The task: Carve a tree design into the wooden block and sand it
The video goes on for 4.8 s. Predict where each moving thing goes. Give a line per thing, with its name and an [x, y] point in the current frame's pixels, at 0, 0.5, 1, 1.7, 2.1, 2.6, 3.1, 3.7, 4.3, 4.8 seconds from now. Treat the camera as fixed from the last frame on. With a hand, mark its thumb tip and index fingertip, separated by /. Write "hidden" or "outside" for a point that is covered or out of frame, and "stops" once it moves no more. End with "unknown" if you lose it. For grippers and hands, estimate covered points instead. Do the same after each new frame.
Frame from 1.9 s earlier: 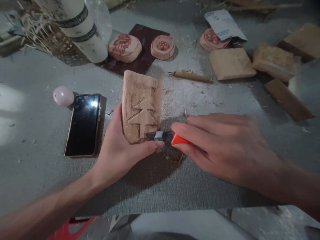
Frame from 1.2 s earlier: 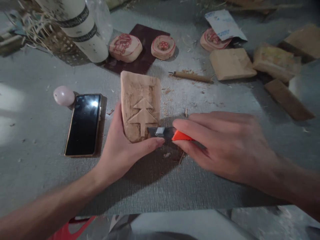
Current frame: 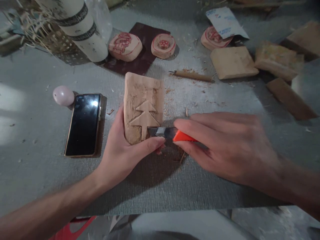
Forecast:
left hand: [165, 140]/[145, 113] [165, 144]/[143, 106] [168, 145]/[145, 108] [168, 140]/[148, 117] [167, 143]/[146, 108] [168, 141]/[151, 117] [167, 143]/[151, 112] [168, 147]/[146, 107] [168, 143]/[140, 106] [171, 144]/[142, 103]

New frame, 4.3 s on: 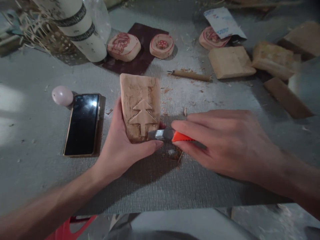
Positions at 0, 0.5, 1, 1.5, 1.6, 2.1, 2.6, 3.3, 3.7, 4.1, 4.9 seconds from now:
wooden block with carved tree: [141, 108] [143, 108] [141, 108] [141, 108] [141, 109] [141, 109] [141, 109] [139, 110] [138, 108] [139, 110] [160, 119]
orange utility knife: [182, 137] [181, 139] [179, 140] [179, 139] [179, 139] [180, 135] [179, 136] [177, 135] [177, 135] [179, 134] [190, 148]
left hand: [166, 142]/[138, 105] [169, 143]/[140, 103] [166, 143]/[139, 106] [161, 140]/[141, 105] [161, 141]/[141, 106] [164, 136]/[134, 102] [165, 137]/[137, 101] [163, 138]/[141, 110] [165, 138]/[138, 110] [166, 137]/[141, 110] [167, 149]/[163, 108]
right hand: [179, 136]/[182, 137] [177, 137]/[182, 138] [175, 136]/[178, 136] [172, 135]/[176, 131] [171, 135]/[176, 132] [175, 133]/[178, 132] [175, 133]/[177, 132] [172, 132]/[173, 129] [174, 131]/[176, 132] [178, 129]/[176, 130] [176, 136]/[171, 141]

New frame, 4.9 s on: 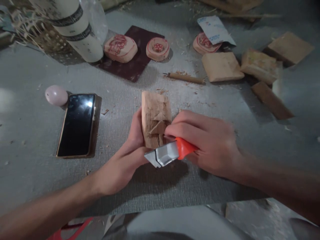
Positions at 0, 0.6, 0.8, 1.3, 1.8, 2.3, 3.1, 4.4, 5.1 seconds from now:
wooden block with carved tree: [156, 119] [153, 120] [151, 119] [142, 112] [135, 108] [137, 109] [137, 109] [141, 109] [137, 108]
orange utility knife: [184, 147] [181, 149] [190, 126] [193, 118] [181, 132] [179, 136] [175, 140] [177, 135] [179, 135]
left hand: [162, 149]/[159, 109] [155, 140]/[158, 111] [150, 138]/[155, 110] [158, 141]/[142, 106] [160, 141]/[133, 98] [161, 142]/[127, 92] [159, 143]/[126, 93] [160, 136]/[128, 85] [163, 139]/[121, 85]
right hand: [171, 136]/[166, 141] [172, 138]/[166, 147] [176, 127]/[174, 131] [186, 119]/[184, 122] [174, 135]/[183, 138] [174, 138]/[182, 142] [170, 140]/[182, 142] [170, 136]/[185, 140] [174, 136]/[185, 141]

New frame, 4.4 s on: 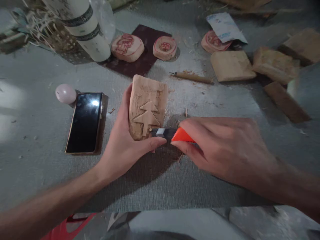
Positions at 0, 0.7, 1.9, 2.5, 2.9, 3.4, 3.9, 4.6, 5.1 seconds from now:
left hand: [166, 136]/[135, 84] [169, 140]/[127, 84] [168, 142]/[134, 81] [166, 138]/[132, 83] [167, 139]/[131, 81] [167, 141]/[134, 83] [168, 137]/[136, 83] [171, 142]/[139, 83] [169, 141]/[139, 91]

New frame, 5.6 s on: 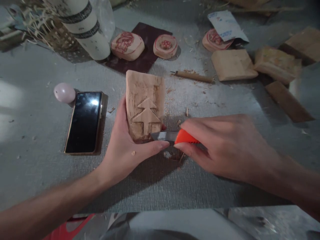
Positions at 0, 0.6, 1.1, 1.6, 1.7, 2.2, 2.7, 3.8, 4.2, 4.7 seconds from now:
wooden block with carved tree: [145, 107] [148, 109] [145, 106] [148, 110] [145, 107] [149, 109] [150, 110] [150, 110] stops
left hand: [172, 142]/[143, 102] [171, 139]/[146, 105] [172, 143]/[143, 105] [173, 141]/[147, 110] [171, 142]/[144, 106] [172, 143]/[149, 107] [170, 142]/[148, 108] [174, 143]/[151, 115] [171, 141]/[150, 117] [168, 134]/[150, 116]

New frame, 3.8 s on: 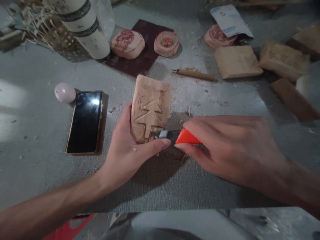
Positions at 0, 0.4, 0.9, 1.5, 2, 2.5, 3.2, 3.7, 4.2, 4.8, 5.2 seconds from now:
wooden block with carved tree: [150, 110] [150, 111] [149, 111] [147, 109] [148, 103] [150, 98] [164, 128] [165, 141] [161, 142] [159, 137] [160, 118]
orange utility knife: [188, 137] [187, 136] [190, 131] [205, 109] [220, 78] [211, 92] [212, 94] [207, 96] stops
wooden-handled carving chisel: [195, 74] [195, 74] [195, 74] [195, 74] [195, 74] [195, 74] [212, 73] [216, 76] hidden [186, 140] [186, 130]
left hand: [175, 143]/[151, 114] [173, 141]/[151, 117] [170, 134]/[151, 116] [156, 132]/[146, 107] unknown
right hand: [181, 138]/[197, 142] [179, 136]/[196, 141] [181, 133]/[198, 139] [193, 112]/[205, 121] [214, 89]/[206, 70] [203, 94]/[195, 89] [209, 85]/[203, 92] [220, 81]/[212, 83] [202, 130]/[196, 127] [189, 139]/[197, 142] [188, 130]/[196, 136]

